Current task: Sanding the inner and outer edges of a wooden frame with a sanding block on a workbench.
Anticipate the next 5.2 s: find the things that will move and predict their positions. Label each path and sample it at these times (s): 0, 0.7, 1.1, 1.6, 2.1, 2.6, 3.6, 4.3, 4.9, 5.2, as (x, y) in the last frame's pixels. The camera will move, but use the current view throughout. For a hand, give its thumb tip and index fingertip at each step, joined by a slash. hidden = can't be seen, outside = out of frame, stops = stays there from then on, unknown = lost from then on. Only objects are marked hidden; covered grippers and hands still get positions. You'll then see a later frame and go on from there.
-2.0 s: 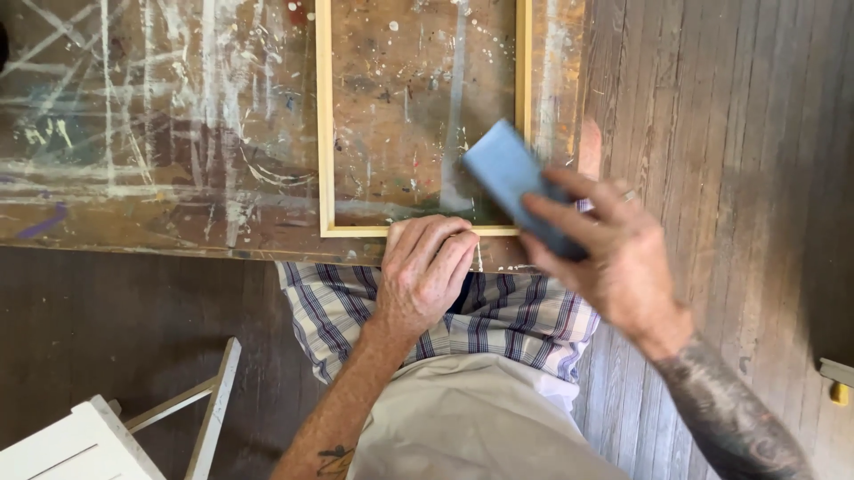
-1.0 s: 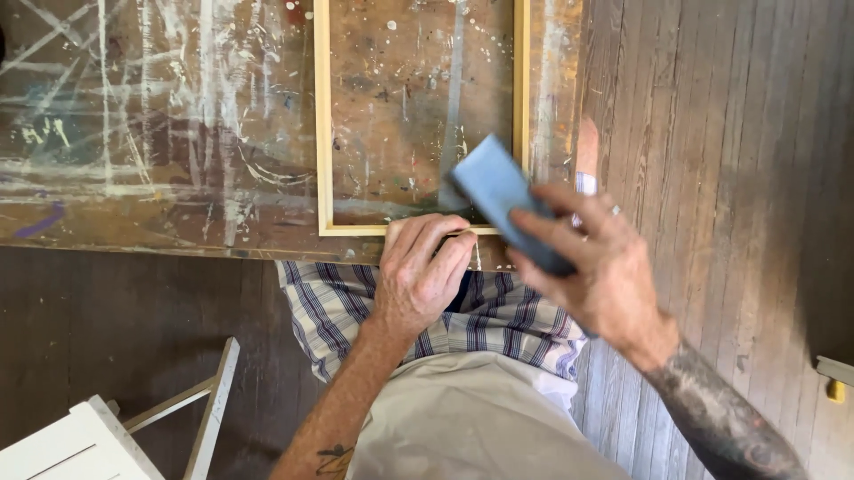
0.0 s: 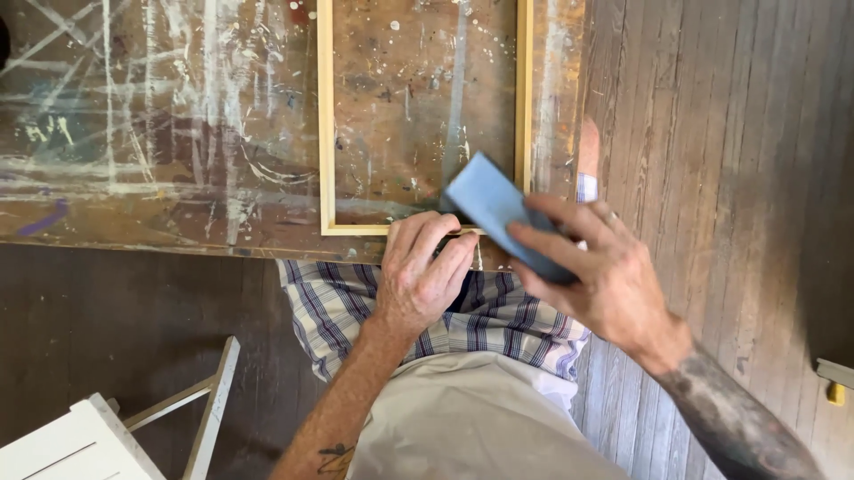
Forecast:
blue sanding block: (520, 227) (529, 233) (548, 225) (515, 214) (555, 221) (528, 205) (527, 207) (522, 216) (568, 215) (638, 272)
right hand: (515, 271)/(518, 228) (525, 280)/(528, 238) (539, 264)/(547, 222) (509, 254)/(517, 212) (553, 267)/(558, 223) (522, 246)/(529, 202) (519, 249)/(526, 203) (517, 255)/(522, 213) (553, 264)/(556, 221) (624, 312)/(643, 267)

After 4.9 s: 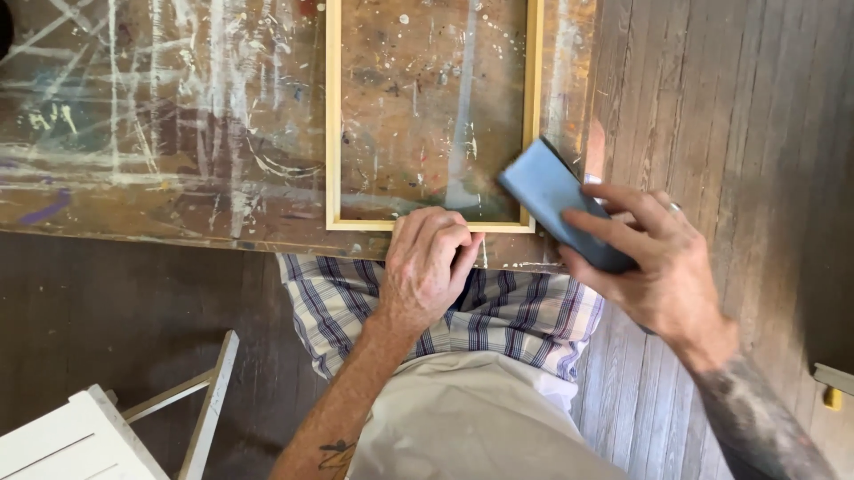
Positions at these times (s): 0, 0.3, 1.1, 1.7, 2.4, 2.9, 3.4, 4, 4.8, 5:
light wooden frame: (434, 105) (429, 109) (429, 110) (427, 111) outside (669, 146) (584, 116) (435, 116) (373, 120) (387, 124)
blue sanding block: (574, 216) (644, 274) (679, 287) (682, 291) (697, 289) (738, 284) (775, 279) (759, 289) (663, 257) (633, 247)
left hand: (477, 233)/(463, 239) (474, 236)/(465, 229) (512, 249)/(517, 238) (513, 262)/(519, 255) (437, 128)/(387, 18) (443, 116)/(446, 47) (415, 219)/(438, 152) (407, 289)/(443, 276) (480, 226)/(498, 204) (481, 217)/(519, 213)
right hand: (558, 265)/(562, 222) (628, 314)/(649, 269) (667, 308)/(695, 275) (669, 308)/(699, 278) (682, 295)/(713, 260) unknown

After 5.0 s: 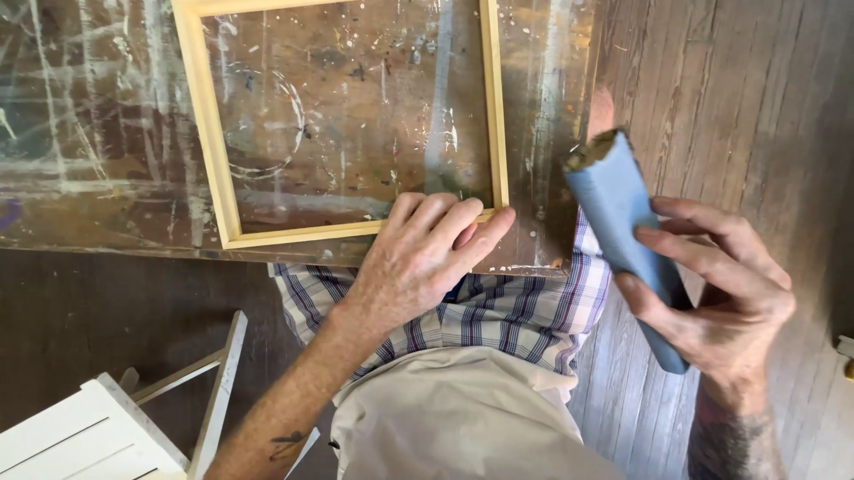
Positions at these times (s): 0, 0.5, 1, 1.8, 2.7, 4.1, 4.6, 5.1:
blue sanding block: (634, 248) (537, 203) (515, 226) (515, 190) (529, 187) (502, 218) (539, 181) (512, 225)
left hand: (462, 214)/(503, 211) (423, 228)/(429, 224) (421, 228)/(424, 231) stops
right hand: (619, 272)/(650, 235) (526, 254)/(534, 207) (523, 270)/(524, 224) (516, 248)/(519, 200) (524, 244)/(526, 197) (512, 268)/(511, 221) (528, 241)/(534, 191) (524, 273)/(524, 223)

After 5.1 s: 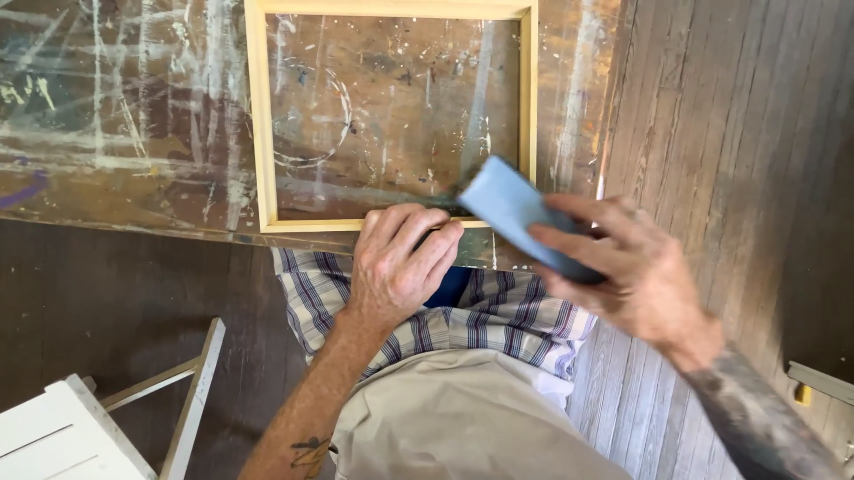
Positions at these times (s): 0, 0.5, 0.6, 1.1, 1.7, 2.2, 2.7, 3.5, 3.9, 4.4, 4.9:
light wooden frame: (395, 115) (397, 115) (396, 115) (397, 113) (393, 116) (429, 143) (409, 130) (423, 132) (415, 133) stops
blue sanding block: (538, 225) (546, 189) (527, 222) (560, 190) (665, 249) (718, 278) (704, 283) (635, 257) (578, 208) (582, 239) (577, 206)
left hand: (453, 224)/(455, 228) (453, 222)/(456, 226) (454, 222)/(455, 227) (453, 222)/(456, 227) (463, 226)/(465, 201) (533, 321)/(543, 297) (465, 248)/(492, 231) (509, 229)/(528, 216) (478, 79)/(502, 13) (464, 62)/(502, 8) (465, 63)/(500, 11)
right hand: (546, 271)/(550, 223) (541, 247)/(547, 201) (537, 270)/(539, 226) (552, 248)/(556, 201) (650, 281)/(673, 238) (705, 292)/(741, 263) (687, 296)/(721, 267) (613, 272)/(639, 229) (559, 242)/(562, 197) (569, 260)/(572, 210) (562, 235)/(569, 187)

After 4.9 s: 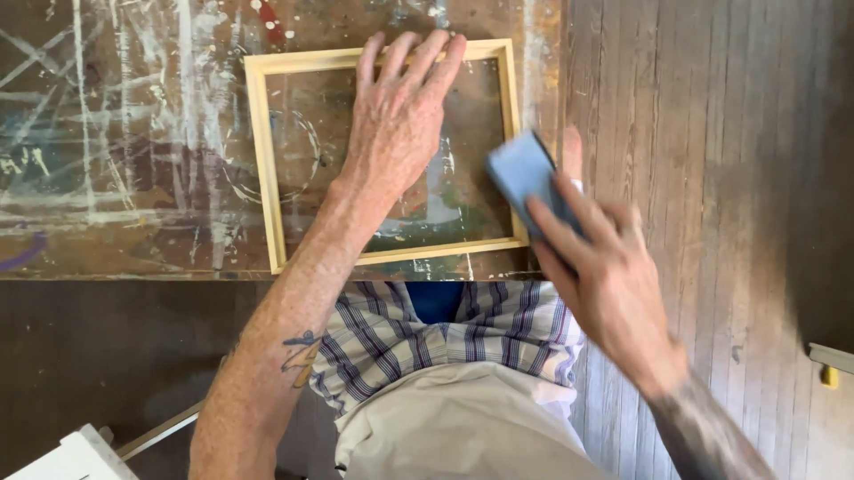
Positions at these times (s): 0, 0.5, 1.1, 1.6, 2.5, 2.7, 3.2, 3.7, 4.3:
light wooden frame: (390, 155) (394, 154) (389, 153) (389, 157) (388, 156) (387, 143) (392, 136) (387, 158) (417, 159)
blue sanding block: (544, 211) (544, 167) (536, 110) (536, 163) (538, 148) (552, 222) (550, 168) (535, 118) (671, 263)
left hand: (430, 89)/(454, 39) (430, 89)/(456, 39) (425, 88)/(454, 40) (426, 84)/(454, 39) (430, 92)/(455, 40) (439, 87)/(458, 34) (433, 78)/(458, 29) (428, 73)/(455, 40) (463, 103)/(496, 58)
right hand: (534, 240)/(534, 194) (532, 197)/(532, 149) (527, 156)/(526, 107) (533, 204)/(530, 155) (530, 189)/(528, 141) (540, 249)/(539, 203) (527, 199)/(529, 155) (523, 155)/(525, 109) (662, 273)/(678, 234)

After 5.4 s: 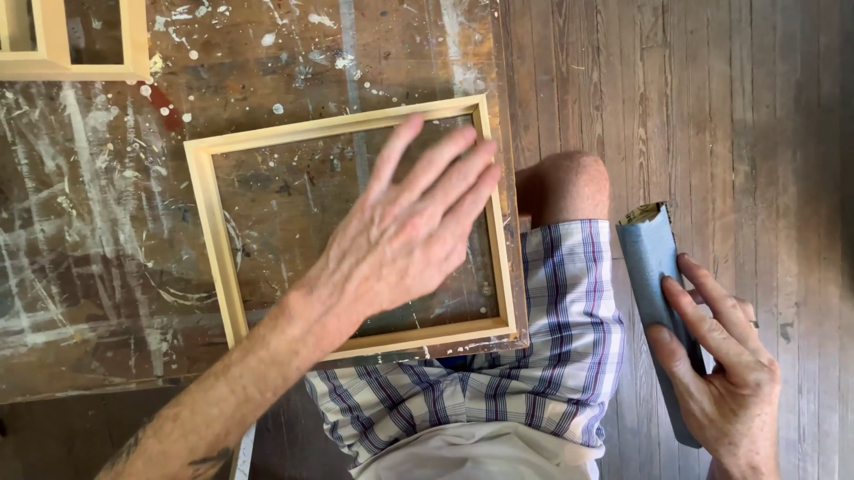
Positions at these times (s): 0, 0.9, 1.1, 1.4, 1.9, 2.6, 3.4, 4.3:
blue sanding block: (666, 320) (530, 303) (509, 173) (522, 261) (510, 208) (519, 290) (515, 213) (508, 205)
left hand: (473, 223)/(495, 171) (411, 109)/(436, 76) (414, 111)/(438, 74) (413, 109)/(437, 74) (424, 111)/(440, 73) (417, 109)/(427, 94) stops
right hand: (652, 332)/(670, 287) (530, 338)/(511, 278) (500, 231)/(494, 169) (519, 300)/(507, 243) (506, 255)/(496, 196) (510, 322)/(497, 268) (506, 266)/(496, 206) (496, 255)/(492, 194)

